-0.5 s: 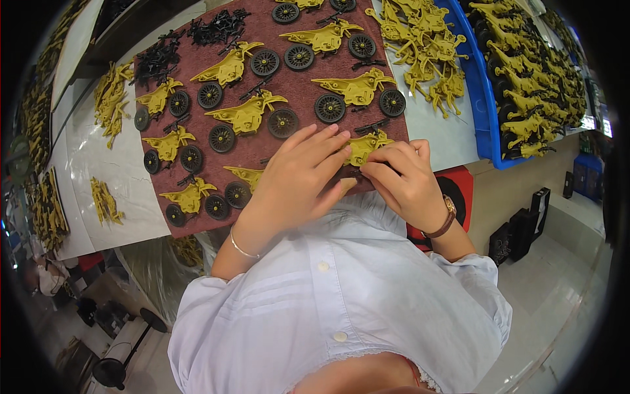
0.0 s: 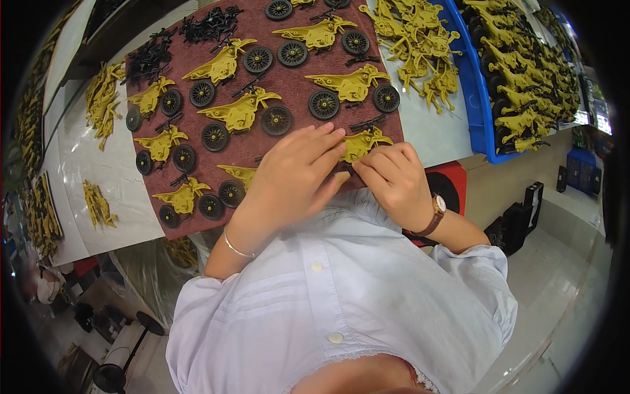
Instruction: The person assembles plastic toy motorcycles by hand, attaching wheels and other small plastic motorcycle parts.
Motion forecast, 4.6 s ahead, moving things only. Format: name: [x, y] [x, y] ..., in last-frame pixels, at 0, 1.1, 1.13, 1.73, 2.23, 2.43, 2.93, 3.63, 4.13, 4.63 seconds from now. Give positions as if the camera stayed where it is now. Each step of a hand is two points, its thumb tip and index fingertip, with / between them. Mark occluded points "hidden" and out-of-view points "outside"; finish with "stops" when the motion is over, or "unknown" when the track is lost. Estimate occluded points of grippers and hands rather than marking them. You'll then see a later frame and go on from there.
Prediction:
yellow toy motorcycle with black wheels: [361, 146] [361, 146] [361, 146] [361, 146] [361, 146] [361, 146] [361, 146] [370, 129] [368, 94] [371, 105]
yellow motorcycle body half shell: hidden [431, 52] [425, 56] [391, 88] [374, 109] [368, 117] [364, 119] [368, 129] [368, 95] [371, 105]
left hand: [339, 175]/[342, 149] [346, 142]/[343, 137] [347, 142]/[344, 138] [357, 132]/[364, 131] [327, 96]/[351, 101] [317, 95]/[347, 99] [306, 87]/[349, 102] [356, 131]/[349, 97] [347, 132]/[343, 113] [334, 139]/[338, 129]
right hand: [367, 179]/[362, 169] [450, 56]/[455, 50] [453, 67]/[459, 63] [410, 106]/[414, 85] [411, 118]/[418, 94] [400, 128]/[402, 104] [395, 131]/[395, 110] [388, 127]/[381, 107] [388, 118]/[384, 88] [368, 133]/[366, 101]

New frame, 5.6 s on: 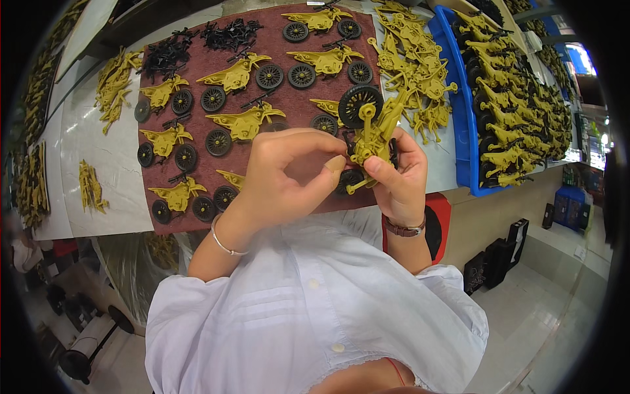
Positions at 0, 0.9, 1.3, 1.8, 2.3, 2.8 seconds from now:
yellow toy motorcycle with black wheels: [373, 136] [382, 166] [377, 154] [355, 172] [365, 170] [363, 166]
yellow motorcycle body half shell: [373, 137] [383, 172] [379, 160] [360, 177] [363, 174] [363, 172]
left hand: [331, 162]/[337, 154] [351, 178]/[353, 159] [345, 168]/[348, 145] [355, 185]/[362, 159] [329, 187]/[329, 165] [341, 184]/[354, 156]
right hand: [363, 165]/[369, 140] [359, 185]/[370, 156] [356, 168]/[364, 141] [333, 183]/[341, 150] [370, 186]/[382, 149] [369, 184]/[386, 132]

